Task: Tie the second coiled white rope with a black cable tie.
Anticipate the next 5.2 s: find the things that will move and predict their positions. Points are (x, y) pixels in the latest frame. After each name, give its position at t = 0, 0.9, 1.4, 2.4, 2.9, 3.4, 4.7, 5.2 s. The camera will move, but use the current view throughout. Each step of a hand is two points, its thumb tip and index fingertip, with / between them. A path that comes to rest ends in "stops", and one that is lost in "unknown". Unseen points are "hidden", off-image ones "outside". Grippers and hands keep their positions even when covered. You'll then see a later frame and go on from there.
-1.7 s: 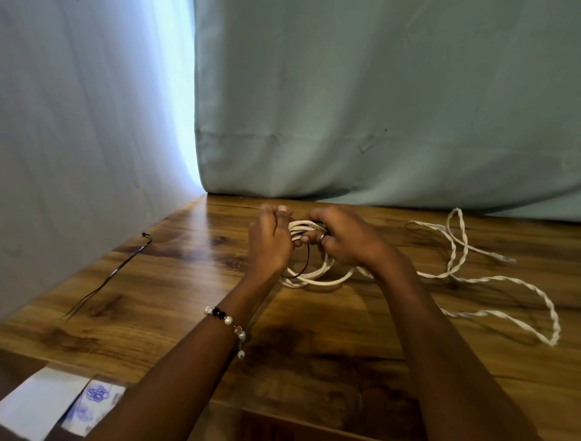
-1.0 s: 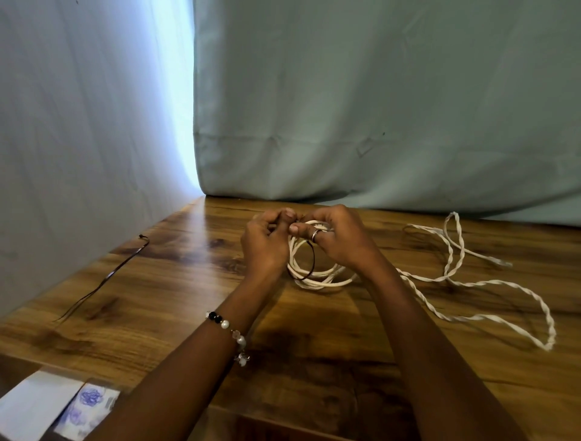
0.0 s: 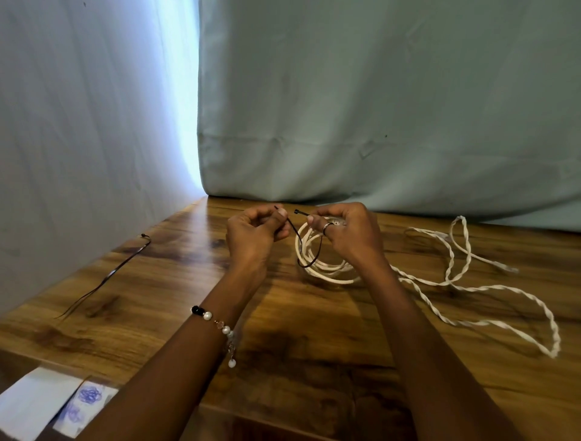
coiled white rope: (325, 251) (351, 242) (338, 244) (342, 242) (345, 243) (341, 248) stops
black cable tie: (307, 264) (311, 238) (319, 243) (322, 232) (320, 246) (324, 253) stops
left hand: (283, 211)/(280, 205) (281, 207)/(291, 208) (312, 192)/(328, 192) (309, 189)/(317, 188) (329, 205)/(336, 213) (326, 205)/(332, 209) (328, 206)/(333, 210) (325, 206)/(328, 206)
right hand: (309, 214)/(312, 209) (345, 199)/(349, 200) (326, 202)/(329, 203) (339, 201)/(343, 199) (343, 199)/(346, 193) (337, 206)/(339, 200) (336, 207)/(336, 201) (335, 209)/(335, 203)

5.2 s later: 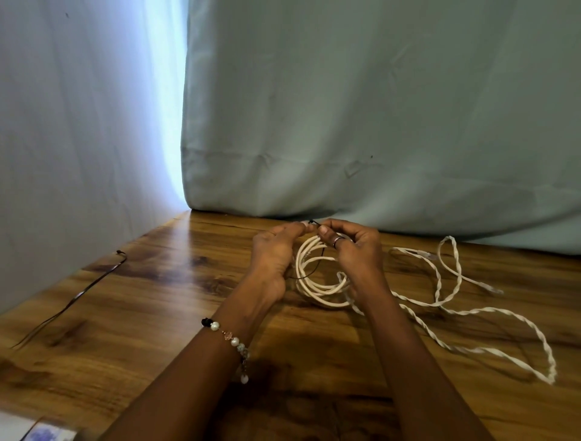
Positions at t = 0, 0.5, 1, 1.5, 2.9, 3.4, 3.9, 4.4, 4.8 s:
coiled white rope: (324, 271) (325, 271) (324, 272) (324, 272) (318, 281) (319, 282) (311, 270) (309, 285) (308, 273)
black cable tie: (308, 274) (309, 275) (309, 276) (310, 275) (287, 238) (305, 219) (299, 200) (294, 222) (291, 218)
left hand: (310, 226)/(313, 226) (308, 225)/(315, 228) (307, 226)/(313, 229) (307, 225)/(314, 228) (263, 191)/(268, 190) (303, 166)/(309, 168) (292, 152)/(298, 152) (294, 174)/(298, 178) (293, 168)/(298, 172)
right hand: (320, 229)/(320, 223) (319, 230)/(319, 224) (319, 230)/(318, 224) (317, 231)/(317, 224) (295, 256)/(292, 240) (290, 253)/(287, 250) (290, 244)/(289, 240) (278, 270)/(295, 203) (289, 258)/(288, 207)

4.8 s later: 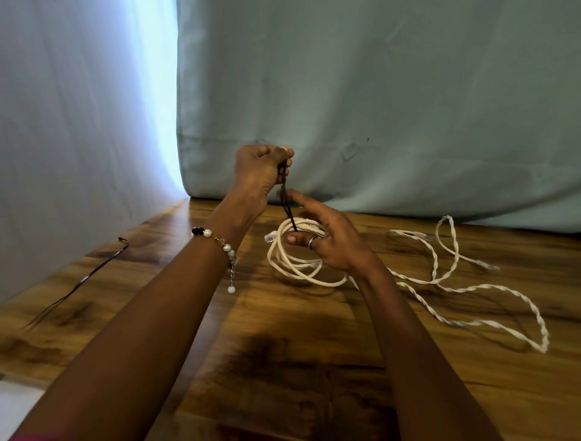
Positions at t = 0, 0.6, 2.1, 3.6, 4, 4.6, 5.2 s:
coiled white rope: (303, 253) (301, 251) (320, 254) (312, 280) (306, 238) (296, 229) (291, 240)
black cable tie: (286, 200) (300, 205) (318, 208) (376, 221) (283, 192) (267, 199) (272, 197)
left hand: (286, 151)/(292, 155) (302, 154)/(302, 166) (315, 217)/(321, 202) (327, 249)/(332, 253) (288, 206)/(293, 213) (278, 199)/(285, 200) (279, 207)/(285, 209)
right hand: (284, 239)/(283, 189) (295, 211)/(285, 209) (307, 220)/(309, 214) (417, 170)/(410, 168) (301, 216)/(308, 215) (308, 224)/(311, 185) (292, 216)/(308, 179)

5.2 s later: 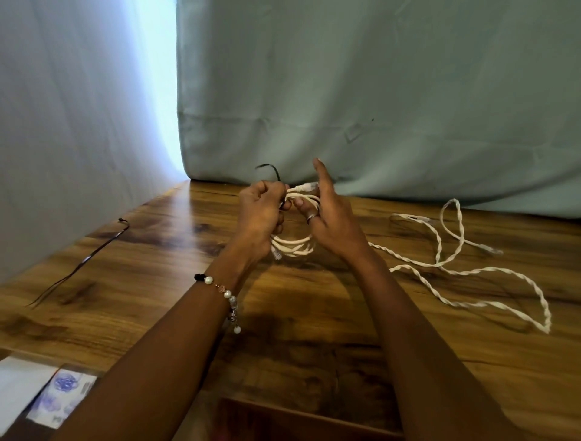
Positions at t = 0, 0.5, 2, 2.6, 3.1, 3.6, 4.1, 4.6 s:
coiled white rope: (296, 221) (315, 246) (295, 228) (320, 229) (322, 230) (329, 243) (322, 233) (307, 224)
black cable tie: (277, 177) (316, 185) (297, 207) (310, 242) (307, 231) (340, 197) (328, 176) (298, 207)
left hand: (283, 188)/(289, 190) (313, 206)/(314, 214) (299, 204)/(299, 199) (320, 208)/(318, 192) (313, 208)/(318, 193) (340, 233)/(332, 193) (320, 206)/(324, 212) (300, 192)/(307, 199)
right hand: (297, 197)/(314, 159) (316, 187)/(320, 177) (312, 236)/(300, 224) (337, 209)/(324, 203) (325, 203)/(309, 206) (333, 203)/(342, 189) (325, 192)/(322, 185) (306, 207)/(301, 197)

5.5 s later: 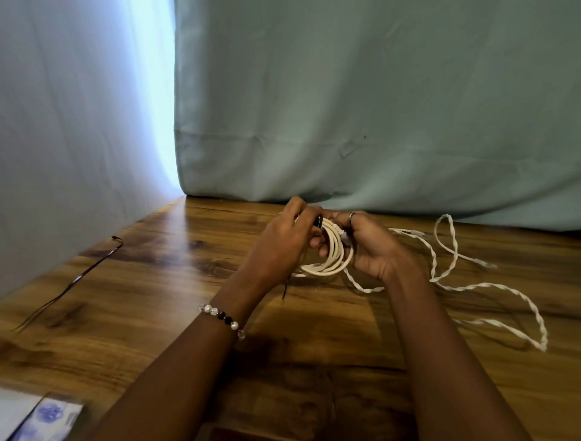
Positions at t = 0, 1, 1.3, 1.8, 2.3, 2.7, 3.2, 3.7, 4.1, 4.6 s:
coiled white rope: (323, 247) (326, 260) (313, 256) (305, 249) (306, 239) (328, 255) (332, 257) (327, 258) (326, 256) (318, 252)
black cable tie: (317, 222) (333, 225) (316, 224) (303, 229) (299, 226) (325, 229) (327, 234) (325, 219) (321, 216) (313, 219)
left hand: (312, 234)/(317, 211) (330, 233)/(332, 226) (312, 227)/(317, 227) (299, 215)/(311, 221) (303, 220)/(305, 212) (322, 233)/(324, 221) (318, 245)/(322, 227) (329, 231)/(329, 222) (323, 226)/(320, 221) (315, 226)/(316, 215)
right hand: (326, 224)/(306, 224) (340, 211)/(335, 205) (324, 220)/(314, 210) (304, 231)/(302, 222) (336, 200)/(325, 191) (334, 238)/(321, 236) (322, 238)/(314, 235) (321, 226)/(323, 219) (321, 214)/(324, 209) (333, 219)/(322, 207)

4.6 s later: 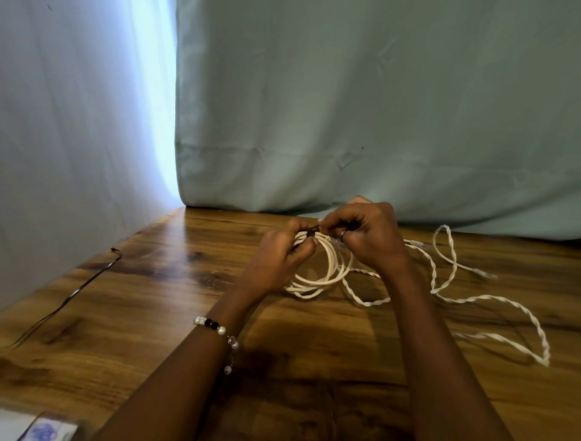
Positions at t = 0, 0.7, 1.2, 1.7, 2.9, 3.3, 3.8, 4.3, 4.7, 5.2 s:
right hand: (333, 231)/(321, 219) (326, 240)/(322, 236) (313, 240)/(306, 233) (326, 234)/(323, 230) (316, 242)/(314, 236) (316, 237)/(314, 229) (330, 233)/(322, 228) (328, 241)/(317, 234) (332, 237)/(322, 231) (322, 235)/(317, 230)

